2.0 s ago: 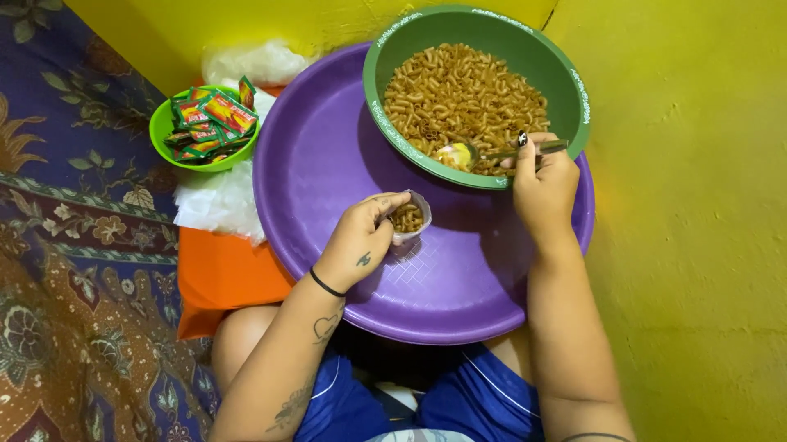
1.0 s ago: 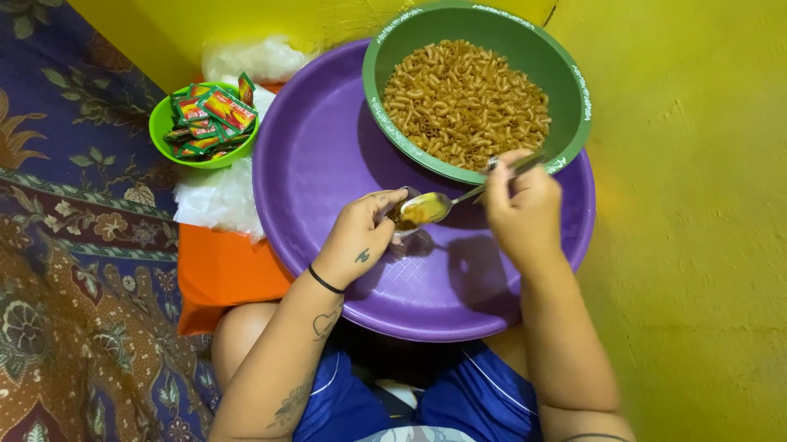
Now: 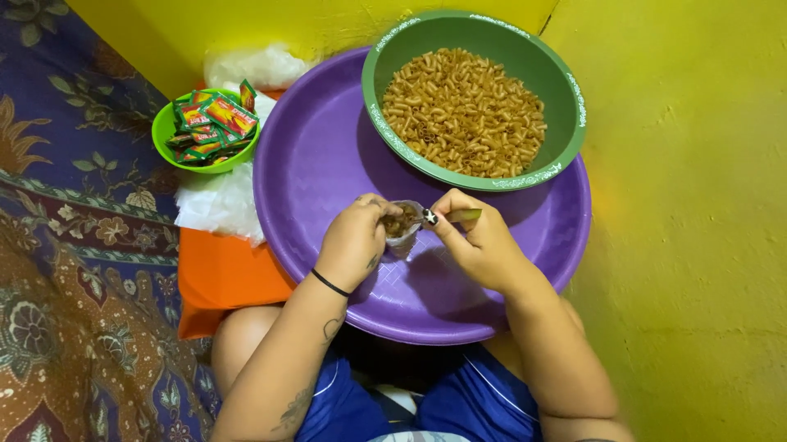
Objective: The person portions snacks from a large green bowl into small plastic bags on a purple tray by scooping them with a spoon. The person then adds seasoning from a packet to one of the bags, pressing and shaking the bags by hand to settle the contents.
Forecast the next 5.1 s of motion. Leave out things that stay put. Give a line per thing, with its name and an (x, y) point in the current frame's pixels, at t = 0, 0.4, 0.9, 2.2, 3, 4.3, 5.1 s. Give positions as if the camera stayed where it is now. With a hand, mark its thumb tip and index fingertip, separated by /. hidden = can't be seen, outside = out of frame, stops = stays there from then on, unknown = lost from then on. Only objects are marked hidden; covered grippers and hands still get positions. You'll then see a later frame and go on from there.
metal spoon: (433, 219) (439, 214) (447, 210) (439, 215) (457, 210) (522, 160) (521, 176)
left hand: (377, 224)/(398, 216) (385, 230)/(406, 208) (386, 228)/(403, 208) (382, 226)/(404, 196) (375, 227)/(403, 210) (391, 261)/(391, 186) (388, 258)/(390, 192)
right hand: (431, 220)/(432, 231) (442, 209)/(441, 222) (452, 205)/(451, 219) (437, 206)/(435, 222) (470, 195)/(463, 214) (529, 162)/(528, 161) (487, 209)/(488, 188)

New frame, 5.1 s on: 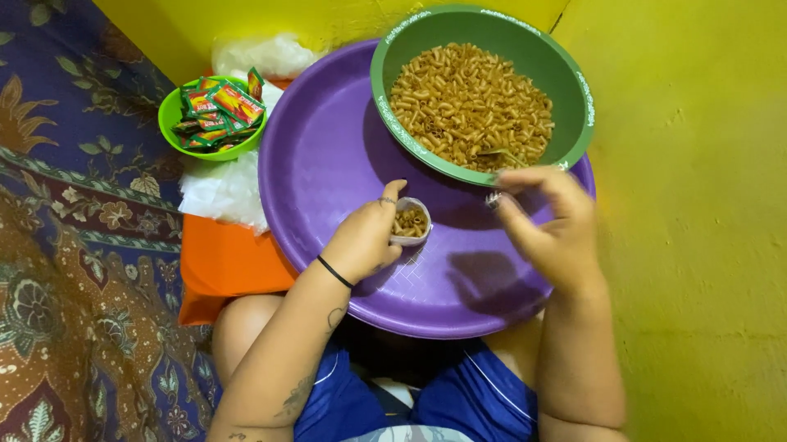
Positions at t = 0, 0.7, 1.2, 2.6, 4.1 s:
left hand: (393, 249)/(398, 184) (400, 241)/(403, 190) (401, 216)/(382, 197) (387, 214)/(382, 187) (348, 213)/(345, 206)
right hand: (495, 202)/(496, 181) (424, 248)/(426, 219) (434, 223)/(440, 213) (442, 211)/(444, 210) (405, 219)/(403, 211)

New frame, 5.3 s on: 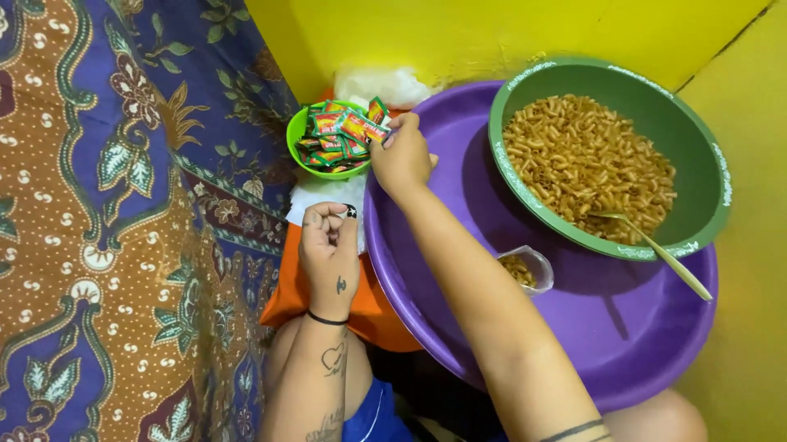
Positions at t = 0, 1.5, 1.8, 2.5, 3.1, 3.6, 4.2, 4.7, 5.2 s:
green and red seasoning packet: (364, 129) (558, 236) (541, 251) (561, 239) (552, 257) (550, 271) (538, 280) hidden hidden
left hand: (348, 220)/(347, 212) (555, 243)/(543, 243) (545, 261)/(537, 246) (539, 290)/(520, 247) (511, 281)/(517, 271) (511, 288)/(520, 278) (512, 287)/(517, 285) (507, 293)/(507, 289) (507, 293)/(504, 288)
right hand: (374, 145)/(393, 130) (567, 248)/(567, 239) (557, 259)/(557, 258) (596, 245)/(599, 235) (577, 255)/(578, 246) (574, 265)/(571, 259) (548, 279)/(544, 270) (530, 301)/(530, 296) (532, 302)/(535, 302)

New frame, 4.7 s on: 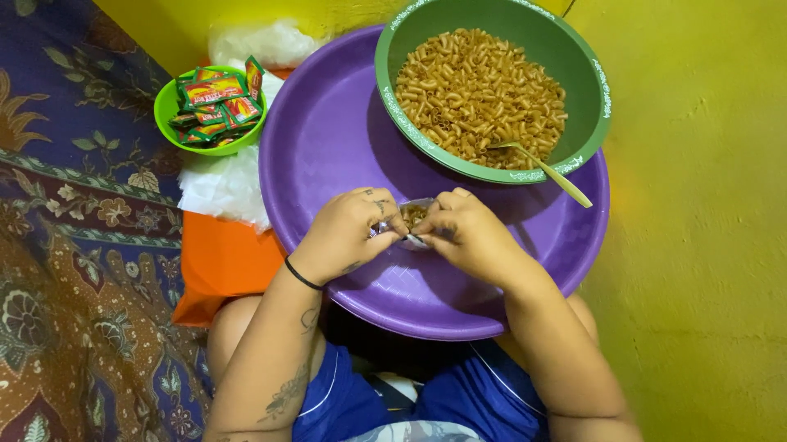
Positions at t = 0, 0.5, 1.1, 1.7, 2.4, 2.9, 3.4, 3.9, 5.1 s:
metal spoon: (542, 166) (542, 166) (542, 166) (542, 166) (542, 166) (539, 170) (542, 144) (538, 152) (486, 192)
left hand: (397, 240)/(394, 235) (395, 239)/(390, 234) (401, 227)/(391, 208) (394, 221)/(395, 199) (401, 222)/(416, 201) (402, 223)/(401, 203) (404, 227)/(405, 213) (395, 231)/(417, 211) (396, 222)/(414, 187)
right hand: (424, 242)/(422, 237) (424, 243)/(426, 241) (447, 227)/(452, 209) (444, 222)/(455, 213) (457, 222)/(445, 208) (538, 202)/(547, 173) (551, 139)/(542, 147) (567, 136)/(554, 144) (501, 170)/(493, 176)

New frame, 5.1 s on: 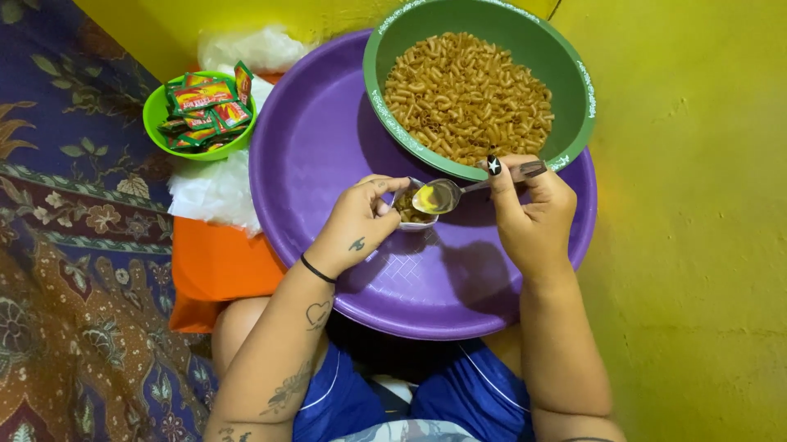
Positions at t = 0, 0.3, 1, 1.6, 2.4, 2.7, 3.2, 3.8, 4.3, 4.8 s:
metal spoon: (480, 185) (466, 182) (458, 198) (450, 200) (468, 199) (455, 200) (468, 197) (474, 199) stops
left hand: (392, 218)/(408, 184) (390, 220)/(408, 185) (382, 215)/(410, 187) (383, 215)/(409, 187) (384, 215)/(411, 187) (383, 214)/(411, 187) (424, 244)/(404, 219) (408, 237)/(401, 222) (394, 231)/(398, 223) (395, 216)/(407, 212)
right hand: (493, 165)/(486, 170) (482, 176)/(475, 179) (463, 195)/(462, 204) (456, 195)/(454, 205) (481, 188)/(477, 205) (466, 190)/(461, 206) (475, 186)/(472, 204) (489, 184)/(484, 201) (489, 181)/(483, 196) (480, 181)/(477, 196)

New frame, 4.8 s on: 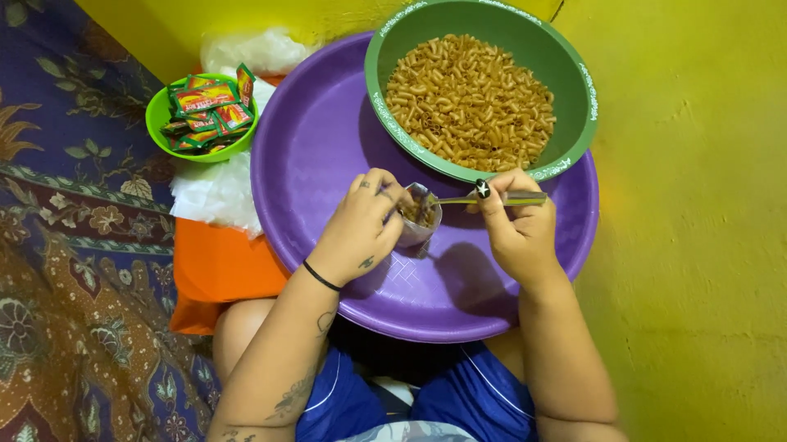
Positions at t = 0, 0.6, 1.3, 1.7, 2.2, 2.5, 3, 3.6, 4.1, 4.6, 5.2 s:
metal spoon: (473, 199) (482, 202) (503, 241) (503, 241) (503, 241) (514, 228) (531, 208) (505, 150) (507, 153) (508, 156) (507, 160)
left hand: (394, 220)/(406, 216) (409, 245)/(402, 227) (406, 207)/(378, 227) (400, 211)/(384, 231) (395, 213)/(381, 229) (409, 214)/(382, 215) (422, 243)/(408, 230) (398, 214)/(379, 232) (397, 213)/(385, 230) (394, 221)/(385, 231) (398, 221)/(384, 235)
right hand: (480, 186)/(477, 200) (495, 187)/(493, 205) (448, 212)/(453, 211) (437, 214)/(455, 215) (458, 205)/(455, 213) (484, 192)/(467, 220) (579, 154)/(533, 192) (517, 151)/(520, 154) (530, 151)/(525, 158) (533, 150)/(529, 156) (535, 145)/(543, 148)

